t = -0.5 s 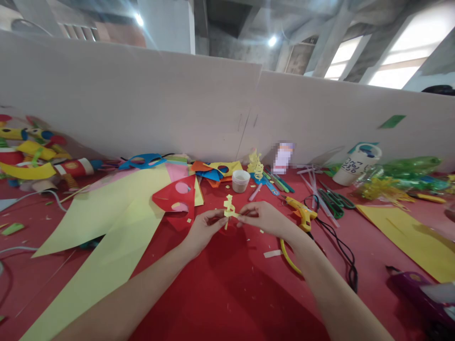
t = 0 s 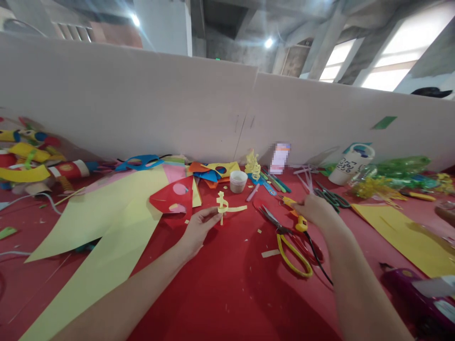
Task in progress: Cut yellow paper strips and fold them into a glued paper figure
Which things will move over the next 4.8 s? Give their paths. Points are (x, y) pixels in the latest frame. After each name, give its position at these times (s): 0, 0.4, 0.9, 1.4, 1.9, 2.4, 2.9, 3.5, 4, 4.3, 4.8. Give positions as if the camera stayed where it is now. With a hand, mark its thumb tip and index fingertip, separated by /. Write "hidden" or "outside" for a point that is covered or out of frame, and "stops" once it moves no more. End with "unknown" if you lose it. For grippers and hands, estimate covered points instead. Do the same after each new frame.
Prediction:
pale yellow paper strip figure: (223, 207) (217, 201) (211, 195) (213, 196) (215, 197) (215, 198) (215, 198) (225, 206) (232, 217) (228, 213) (229, 212)
yellow hot glue gun: (296, 210) (297, 207) (253, 195) (242, 199) (241, 200) (241, 201) (252, 199) (303, 179) (293, 209) stops
left hand: (222, 215)/(221, 209) (217, 210)/(216, 205) (212, 203)/(210, 199) (214, 204)/(213, 201) (217, 206)/(217, 204) (217, 207)/(216, 203) (215, 206)/(214, 203) (222, 214)/(220, 207) (228, 225)/(228, 218) (226, 222)/(226, 216) (226, 222)/(223, 210)
right hand: (286, 202)/(290, 209) (294, 214)/(300, 218) (252, 210)/(252, 205) (242, 212)/(238, 204) (242, 213)/(237, 204) (244, 213)/(237, 205) (253, 212)/(248, 211) (288, 190)/(294, 195) (287, 205)/(294, 209) (237, 210)/(235, 212) (232, 213)/(228, 215)

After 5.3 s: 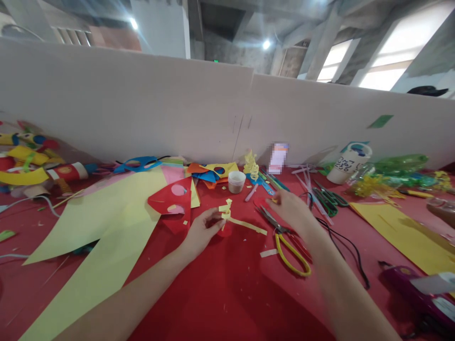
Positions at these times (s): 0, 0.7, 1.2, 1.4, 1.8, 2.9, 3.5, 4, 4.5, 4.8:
yellow hot glue gun: (276, 200) (296, 180) (260, 206) (251, 209) (248, 209) (249, 207) (251, 204) (253, 203) (264, 197) (300, 184)
left hand: (225, 222)/(224, 212) (223, 219)/(221, 201) stops
right hand: (266, 202)/(269, 203) (289, 193)/(289, 193) (253, 221)/(245, 209) (246, 223)/(240, 215) (243, 220)/(237, 212) (243, 217)/(233, 206) (242, 215)/(232, 203) (242, 216)/(232, 204) (254, 209)/(248, 211) (286, 189)/(287, 195)

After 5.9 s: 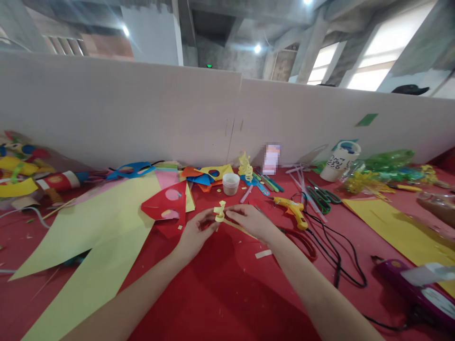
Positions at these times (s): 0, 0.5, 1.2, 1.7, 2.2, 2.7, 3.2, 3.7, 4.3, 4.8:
pale yellow paper strip figure: (220, 213) (220, 213) (219, 215) (219, 213) (217, 212) (215, 211) (215, 218) (216, 221) (221, 215) (219, 229)
left hand: (218, 223)/(218, 210) (219, 223)/(217, 211) (218, 224)/(220, 212) (218, 224)/(218, 212) (218, 221)/(214, 210) (216, 220)/(208, 212) (216, 226)/(215, 218) (218, 231)/(219, 223) (220, 228)/(223, 226) unknown
right hand: (226, 212)/(218, 213) (227, 212)/(222, 212) (227, 214)/(223, 213) (225, 214)/(221, 212) (230, 210)/(225, 208) (222, 222)/(229, 217) (227, 227)/(229, 221) (243, 236)/(243, 233) (244, 239)/(232, 244) (222, 241)/(219, 244)

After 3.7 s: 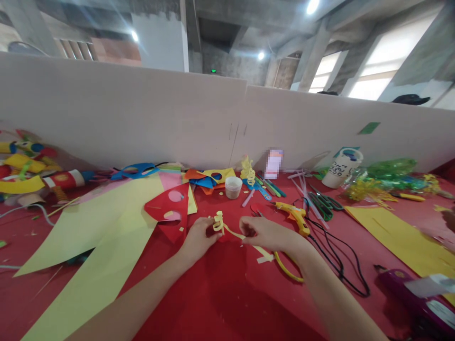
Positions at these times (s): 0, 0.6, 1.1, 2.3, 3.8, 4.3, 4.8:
pale yellow paper strip figure: (218, 224) (224, 218) (222, 232) (227, 227) (222, 221) (219, 218) (215, 212)
yellow hot glue gun: (295, 214) (295, 214) (295, 214) (295, 214) (295, 214) (295, 213) (289, 187)
right hand: (245, 240)/(246, 237) (247, 243)/(234, 248) (225, 244)/(222, 247) (239, 230)/(234, 229) (241, 225)/(241, 229) (292, 218)/(298, 220) (279, 196)/(277, 195)

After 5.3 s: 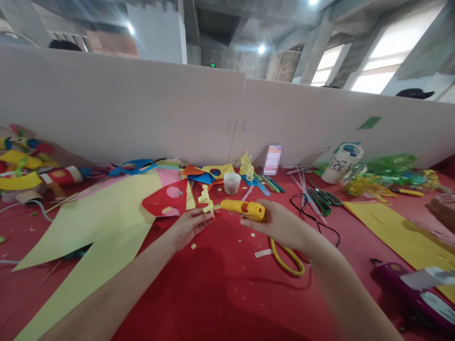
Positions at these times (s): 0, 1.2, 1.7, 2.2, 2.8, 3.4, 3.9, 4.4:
pale yellow paper strip figure: (207, 202) (212, 206) (211, 207) (212, 206) (212, 207) stops
left hand: (214, 215)/(214, 211) (218, 222)/(216, 219) (218, 222)/(218, 217) (218, 222)/(217, 219) (219, 223)/(217, 219) (219, 224)/(218, 221) stops
right hand: (242, 218)/(241, 214) (235, 224)/(228, 219) (235, 223)/(225, 215) (235, 224)/(226, 216) (236, 225)/(227, 217) (237, 226)/(231, 222) (239, 223)/(234, 220) (237, 227)/(232, 222)

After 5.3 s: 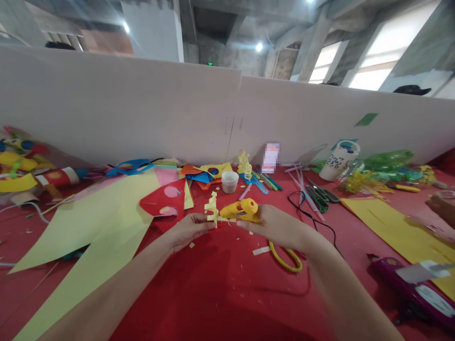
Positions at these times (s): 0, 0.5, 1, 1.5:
yellow hot glue gun: (242, 210) (268, 196) (293, 186) (299, 212)
right hand: (238, 223)/(234, 221) (261, 208)/(255, 203) (281, 194)/(285, 199) (292, 209)/(307, 213)

